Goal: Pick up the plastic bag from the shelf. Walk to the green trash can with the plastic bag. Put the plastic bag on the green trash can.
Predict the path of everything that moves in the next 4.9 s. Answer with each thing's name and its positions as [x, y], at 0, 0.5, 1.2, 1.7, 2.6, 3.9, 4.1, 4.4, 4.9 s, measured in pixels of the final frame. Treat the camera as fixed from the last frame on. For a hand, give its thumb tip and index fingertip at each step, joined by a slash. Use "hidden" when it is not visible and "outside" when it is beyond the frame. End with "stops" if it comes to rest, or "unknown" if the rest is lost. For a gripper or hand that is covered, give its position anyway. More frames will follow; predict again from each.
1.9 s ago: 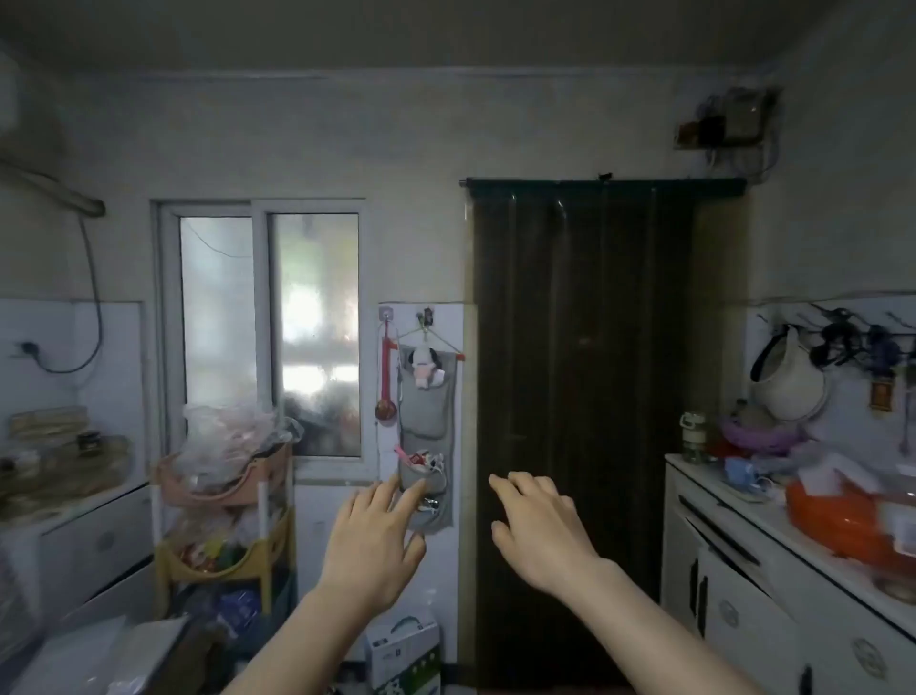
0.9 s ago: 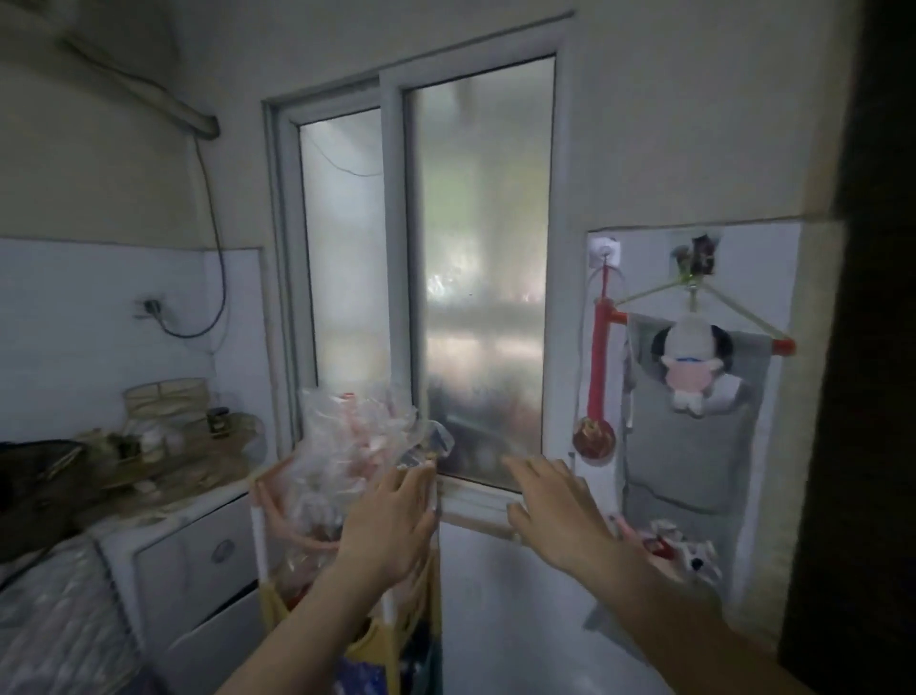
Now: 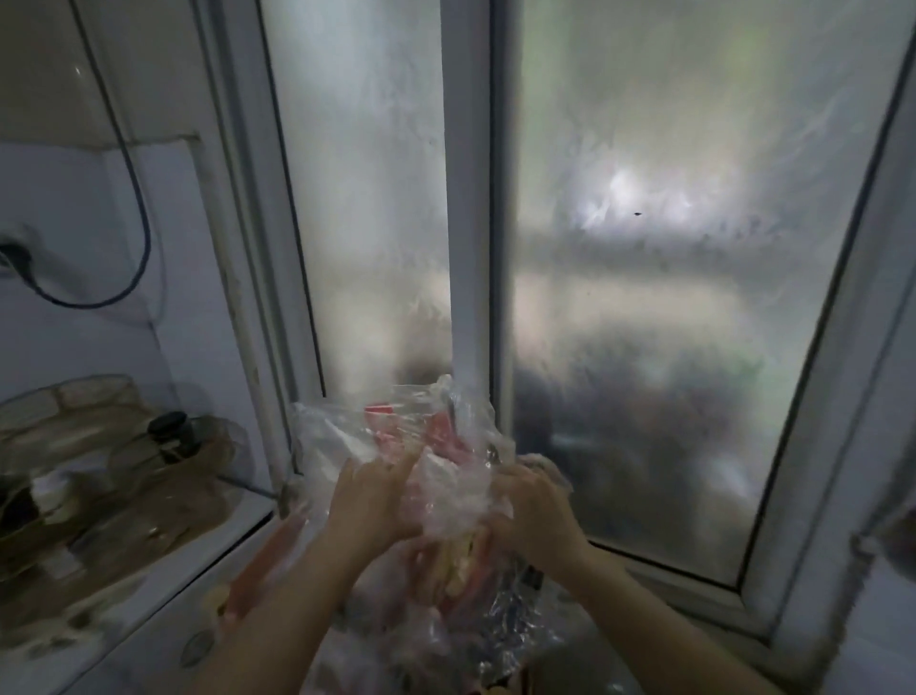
clear plastic bag with red print: [422, 480] [389, 588] hidden hidden hidden hidden hidden hidden hidden
left hand: [430, 521]/[419, 441] [351, 528]/[346, 512] unknown
right hand: [472, 508]/[484, 492] [458, 486]/[448, 419] unknown

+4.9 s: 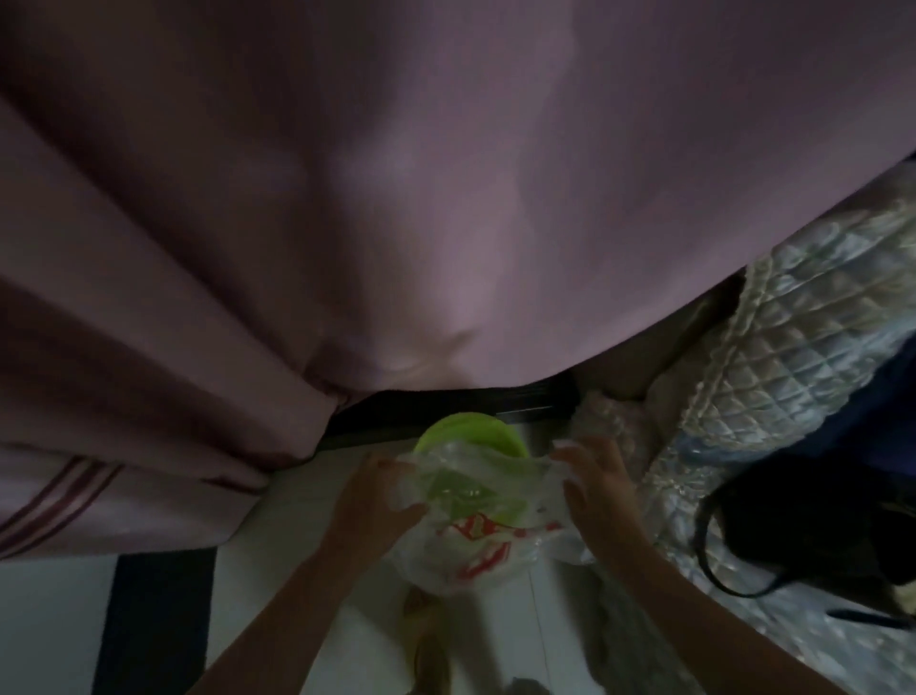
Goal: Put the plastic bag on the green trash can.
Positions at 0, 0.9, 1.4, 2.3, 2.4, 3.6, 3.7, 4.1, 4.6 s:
clear plastic bag with red print: [484, 519] [480, 474] [466, 469] [472, 449] [474, 450] [468, 483] [467, 486] [464, 488] [458, 485]
left hand: [421, 507]/[412, 468] [469, 484]/[480, 466] [427, 464]/[431, 438] [417, 429]/[437, 406] [423, 432]/[439, 406] [427, 519]/[418, 520] [425, 524]/[419, 527] [405, 563]/[411, 534] [403, 518]/[401, 506]
right hand: [576, 489]/[555, 457] [534, 472]/[526, 460] [503, 482]/[521, 459] [499, 473]/[500, 414] [494, 462]/[502, 410] [507, 554]/[501, 543] [508, 561]/[501, 551] [512, 583]/[501, 547] [511, 557]/[507, 537]

